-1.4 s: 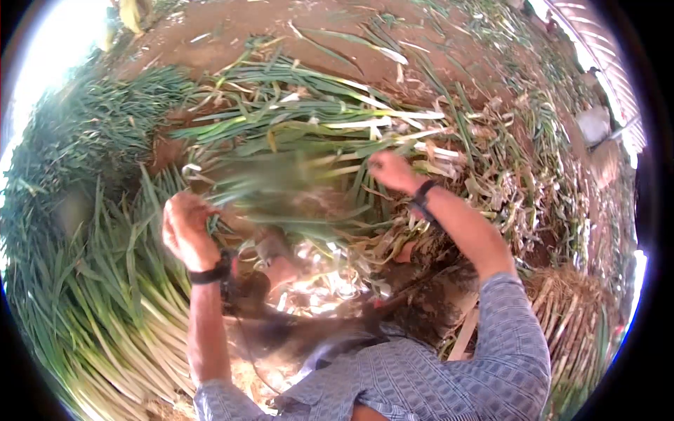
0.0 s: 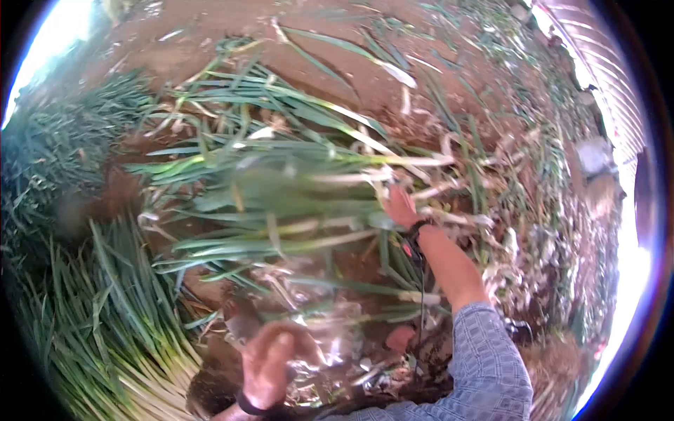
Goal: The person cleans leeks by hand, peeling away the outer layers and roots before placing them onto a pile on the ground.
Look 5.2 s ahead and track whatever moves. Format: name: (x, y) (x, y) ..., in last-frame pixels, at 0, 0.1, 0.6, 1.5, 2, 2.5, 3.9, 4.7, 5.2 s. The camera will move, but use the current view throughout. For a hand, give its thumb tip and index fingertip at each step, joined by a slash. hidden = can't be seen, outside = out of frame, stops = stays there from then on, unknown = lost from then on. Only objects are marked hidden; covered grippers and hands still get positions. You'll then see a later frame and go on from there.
long leek with thick white stalk: (321, 181) (321, 181) (292, 271) outside outside outside outside (282, 374) (252, 304)
left hand: (287, 338)/(301, 333) (290, 340)/(298, 330) (372, 381)/(373, 367) (173, 328)/(183, 307) (162, 374)/(191, 379) (270, 341)/(273, 333) (252, 297)/(267, 311) (225, 299)/(243, 327) (266, 285)/(274, 309)
right hand: (386, 200)/(391, 191) (374, 200)/(386, 191) (356, 241)/(362, 243) (211, 367)/(202, 354) (277, 414)/(272, 391) (291, 391)/(292, 359) (335, 393)/(330, 365) (545, 265)/(545, 257) (434, 199)/(436, 185)

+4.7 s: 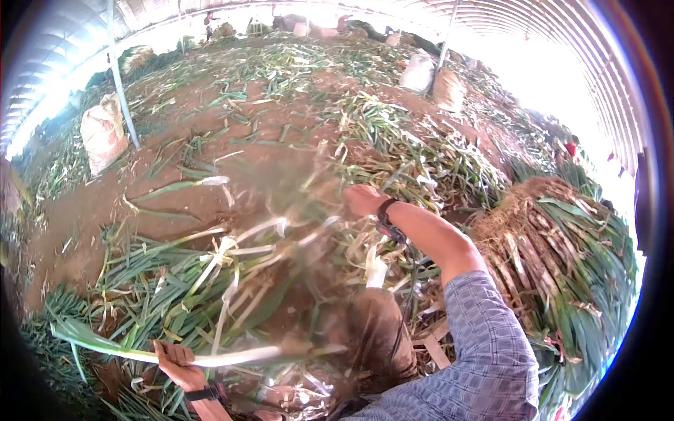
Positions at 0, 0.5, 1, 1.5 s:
long leek with thick white stalk: (181, 360) (154, 343) (150, 336) (170, 334)
leek with loose outer skin: hidden (199, 273) (199, 273) (185, 303)
left hand: (152, 344)/(166, 354) (171, 336)/(180, 345) (173, 333)/(176, 339) (179, 324)/(186, 326)
right hand: (351, 206)/(349, 201) (267, 243)/(264, 234) (224, 248)/(218, 237) (213, 297)/(220, 296)

